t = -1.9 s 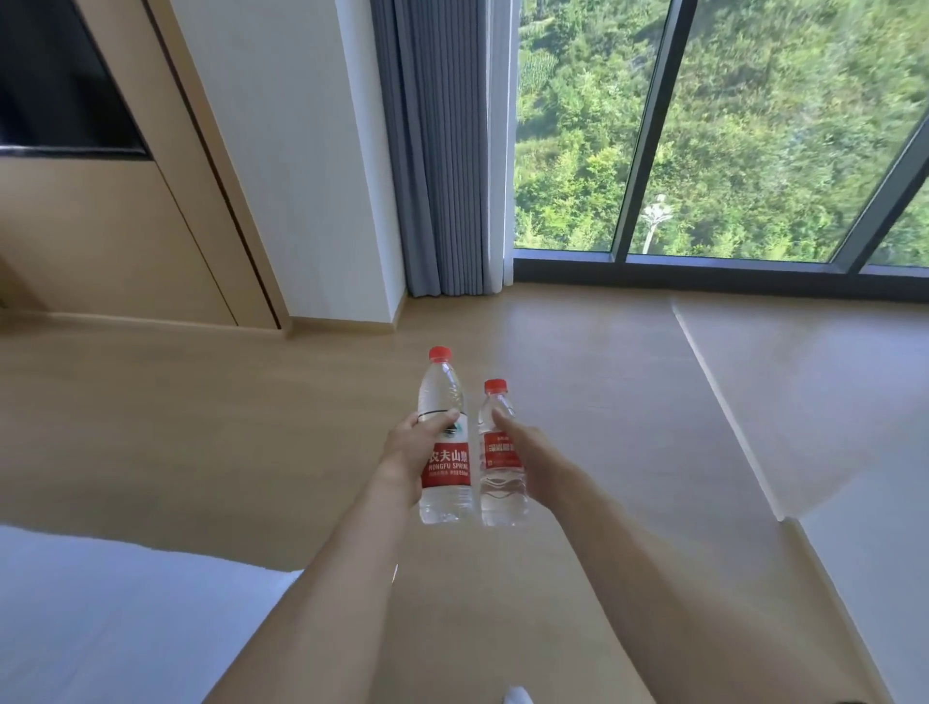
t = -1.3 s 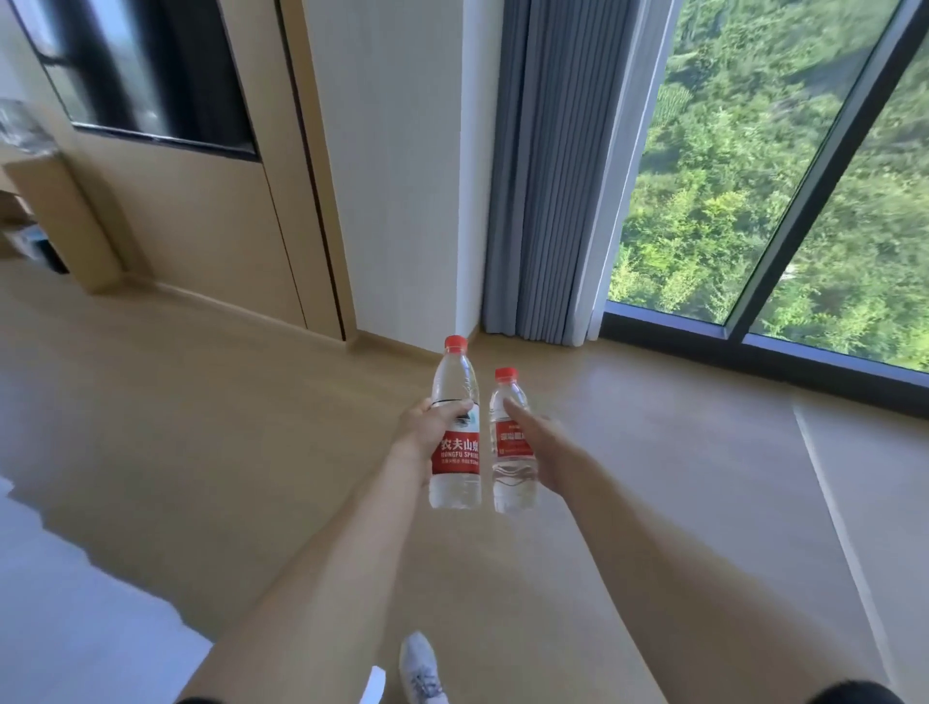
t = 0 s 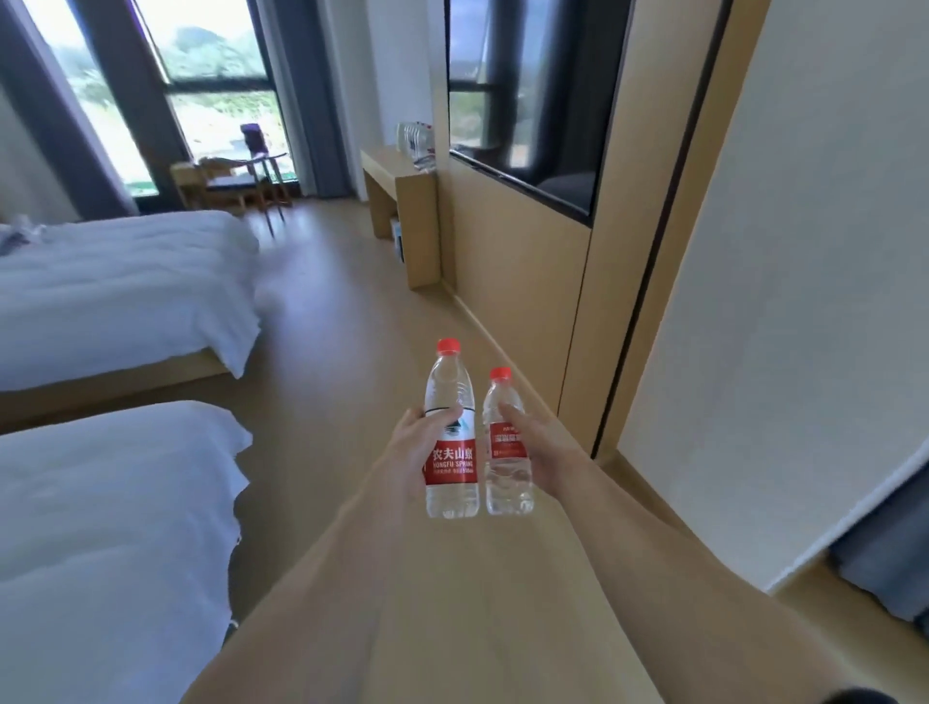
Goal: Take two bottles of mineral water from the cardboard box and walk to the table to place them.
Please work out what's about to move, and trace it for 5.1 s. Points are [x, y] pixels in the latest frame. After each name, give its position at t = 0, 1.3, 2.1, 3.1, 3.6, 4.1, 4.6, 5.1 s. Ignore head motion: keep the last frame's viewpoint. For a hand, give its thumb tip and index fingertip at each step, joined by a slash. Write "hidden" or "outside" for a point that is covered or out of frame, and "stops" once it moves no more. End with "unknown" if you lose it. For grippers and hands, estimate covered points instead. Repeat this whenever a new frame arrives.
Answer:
tall red-capped Nongfu Spring water bottle: [450, 433] [344, 248] [333, 199] [317, 169] [314, 154] [324, 146] [331, 141] [342, 133]
small red-capped water bottle: [507, 444] [378, 256] [356, 202] [335, 175] [333, 158] [337, 151] [341, 144] [350, 136]
left hand: [466, 416]/[448, 416] [352, 237]/[346, 243] [338, 187]/[329, 193] [322, 161]/[315, 165] [319, 147]/[311, 150] [328, 141]/[324, 143] [335, 137]/[332, 138] [346, 129]/[343, 130]
right hand: [496, 406]/[492, 423] [369, 235]/[371, 252] [350, 187]/[348, 199] [330, 162]/[330, 173] [328, 146]/[327, 157] [335, 140]/[335, 151] [339, 136]/[339, 142] [349, 129]/[348, 134]

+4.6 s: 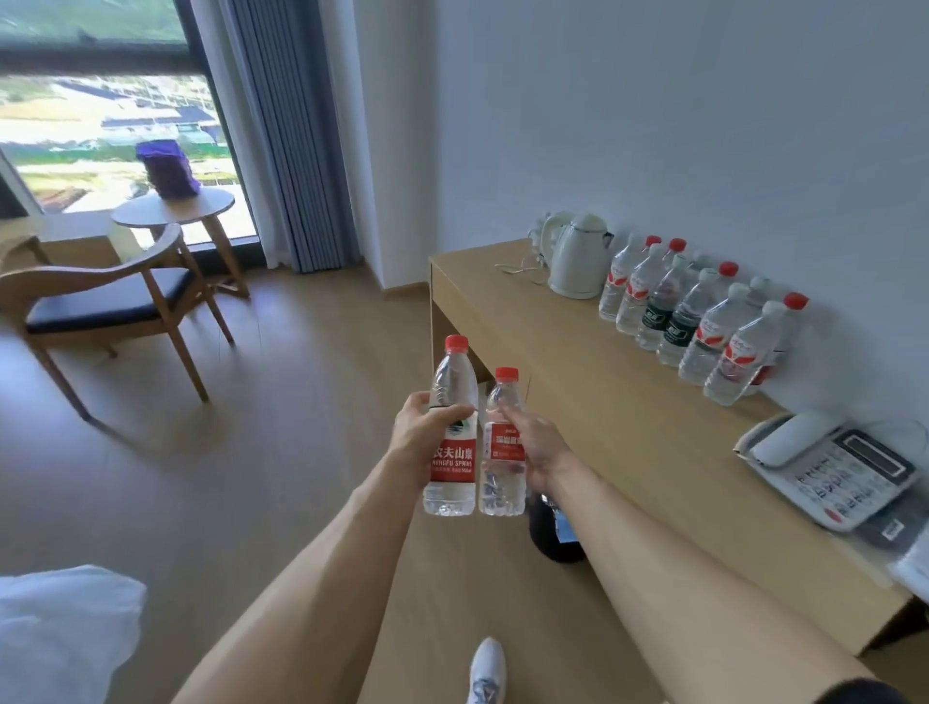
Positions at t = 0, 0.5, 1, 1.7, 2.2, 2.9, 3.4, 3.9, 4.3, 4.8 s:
tall red-capped Nongfu Spring water bottle: [453, 430] [447, 322] [544, 302] [600, 305] [602, 307] [612, 311] stops
small red-capped water bottle: [504, 444] [482, 325] [573, 315] [615, 311] [617, 314] stops
left hand: [475, 412]/[450, 401] [468, 295]/[451, 291] [555, 275]/[549, 267] [582, 287]/[595, 270] [586, 291]/[597, 269] [592, 292]/[597, 282] [593, 292]/[598, 286] [596, 290]/[601, 280] stops
right hand: [494, 402]/[486, 420] [478, 289]/[470, 308] [575, 277]/[570, 291] [601, 288]/[619, 290] [602, 294]/[626, 295] [610, 295]/[631, 293] stops

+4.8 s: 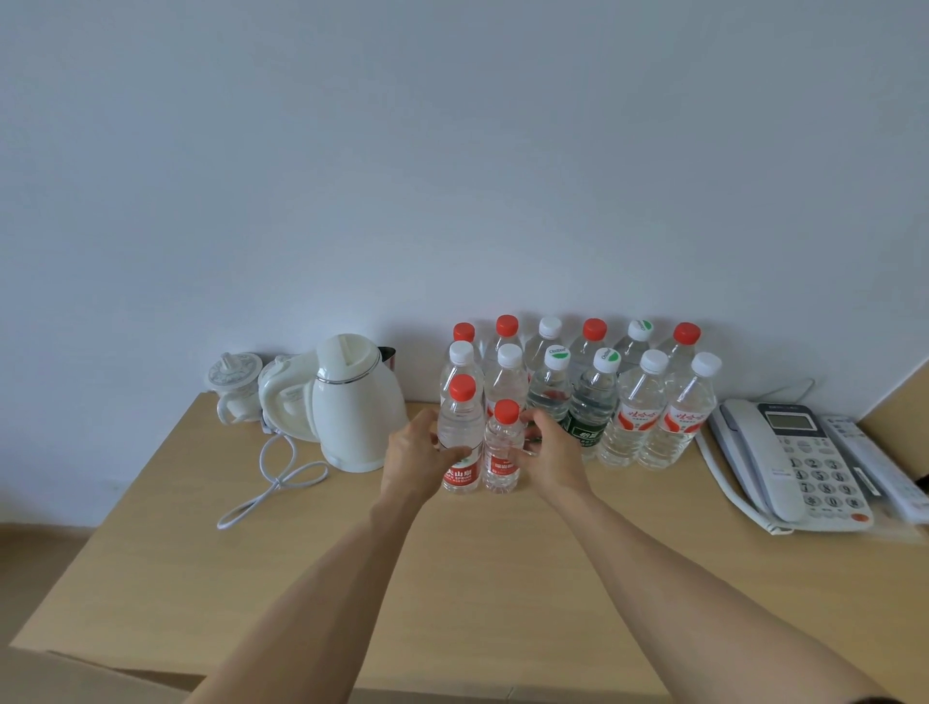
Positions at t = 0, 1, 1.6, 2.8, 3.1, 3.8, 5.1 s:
left hand: [467, 451]/[445, 424] [472, 436]/[445, 416] [473, 434]/[444, 418] [453, 440]/[435, 412] [429, 406]/[414, 392] [548, 373]/[537, 352] unknown
right hand: [496, 449]/[515, 423] [499, 444]/[515, 422] [497, 442]/[518, 421] [517, 436]/[530, 414] [530, 430]/[542, 406] [614, 444]/[625, 416] unknown

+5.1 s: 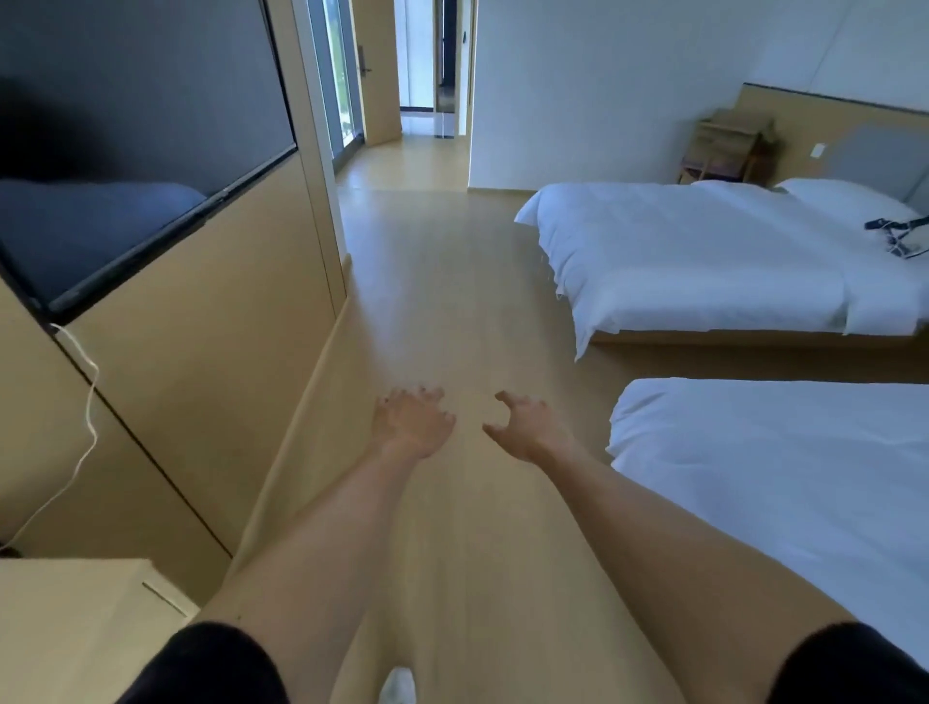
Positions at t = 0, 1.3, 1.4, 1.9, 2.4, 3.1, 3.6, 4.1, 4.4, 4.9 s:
left hand: [447, 409]/[438, 395] [477, 229]/[473, 228] [479, 223]/[474, 224] [490, 200]/[487, 202] [475, 170]/[473, 172] [480, 144]/[478, 146] [489, 136]/[487, 137] [495, 122]/[495, 122] [499, 121]/[499, 120] [511, 110]/[510, 109]
right hand: [483, 422]/[497, 395] [502, 233]/[509, 232] [504, 228]/[512, 227] [508, 206]/[515, 206] [495, 177]/[502, 178] [492, 149]/[497, 150] [502, 139]/[507, 141] [503, 123]/[508, 124] [504, 122]/[510, 121] [514, 113]/[519, 114]

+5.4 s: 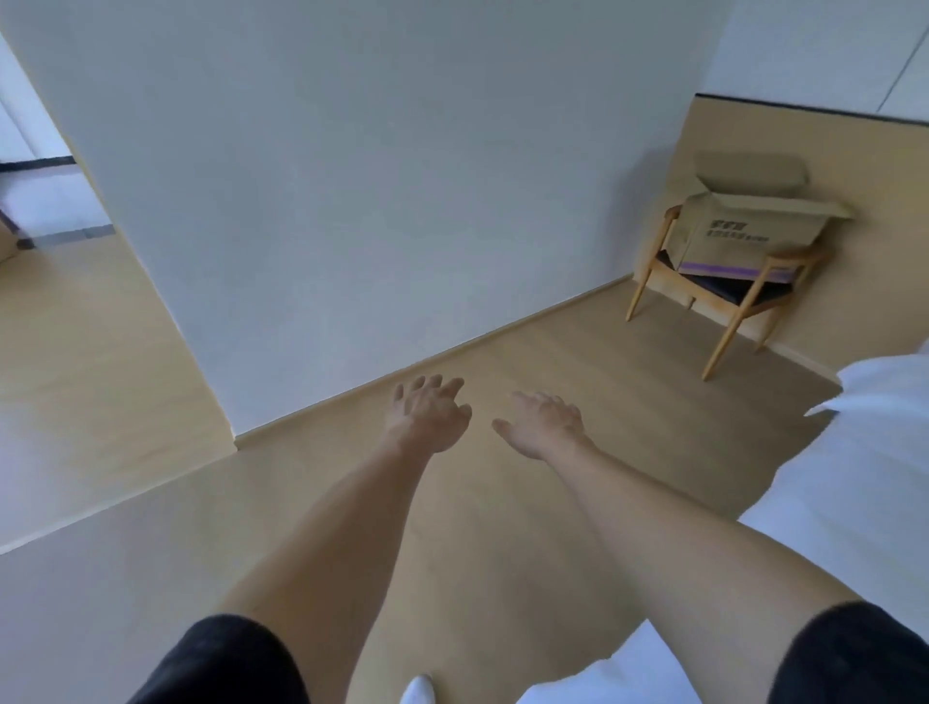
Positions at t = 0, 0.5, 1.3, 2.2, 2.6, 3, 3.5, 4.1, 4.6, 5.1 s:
left hand: [463, 401]/[458, 377] [525, 316]/[527, 303] [671, 245]/[672, 243] [793, 207]/[792, 211] [803, 187]/[801, 189] [799, 177]/[796, 176] [783, 176]/[778, 175] [759, 207]/[752, 205] [745, 230]/[739, 233] [742, 235]/[735, 236]
right hand: [493, 419]/[512, 401] [553, 339]/[572, 333] [693, 257]/[708, 254] [813, 208]/[828, 214] [828, 189]/[839, 189] [829, 181]/[836, 180] [812, 174]/[816, 171] [774, 207]/[772, 207] [761, 232]/[754, 234] [757, 235]/[753, 232]

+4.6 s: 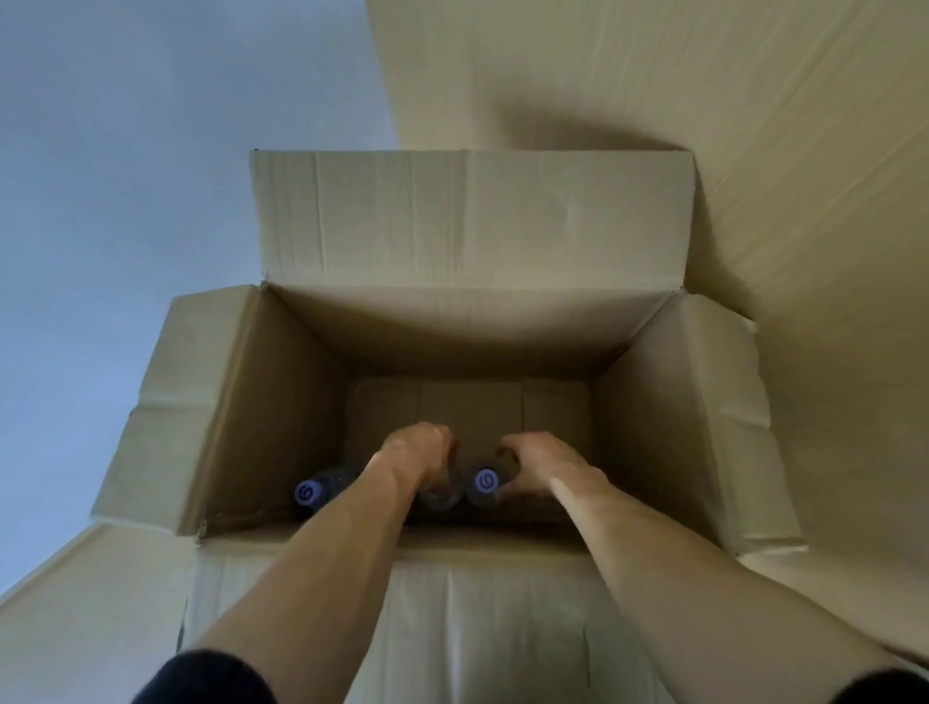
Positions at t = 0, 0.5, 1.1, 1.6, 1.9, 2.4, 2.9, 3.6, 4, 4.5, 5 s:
blue-capped Ganten water bottle: [440, 491] [443, 485] [448, 476] [466, 424] [462, 421] [468, 422] [461, 413] [417, 369] [363, 391] [136, 673] outside
blue-capped Ganten water bottle: [486, 482] [486, 482] [489, 480] [511, 428] [510, 424] [514, 429] [516, 424] [510, 372] [468, 365] [265, 550] outside
left hand: [443, 493]/[447, 458] [445, 487]/[443, 462] [449, 475]/[443, 452] [469, 425]/[463, 403] [454, 447]/[462, 398] [455, 444]/[463, 401] [456, 442]/[466, 401] [438, 363]/[437, 341] [384, 366]/[383, 347] [106, 640]/[166, 584] outside
right hand: [491, 496]/[495, 456] [489, 488]/[484, 465] [494, 485]/[484, 467] [516, 439]/[507, 415] [514, 445]/[500, 401] [514, 459]/[513, 405] [511, 441]/[509, 406] [528, 333]/[486, 345] [464, 325]/[435, 338] [194, 560]/[237, 536] outside

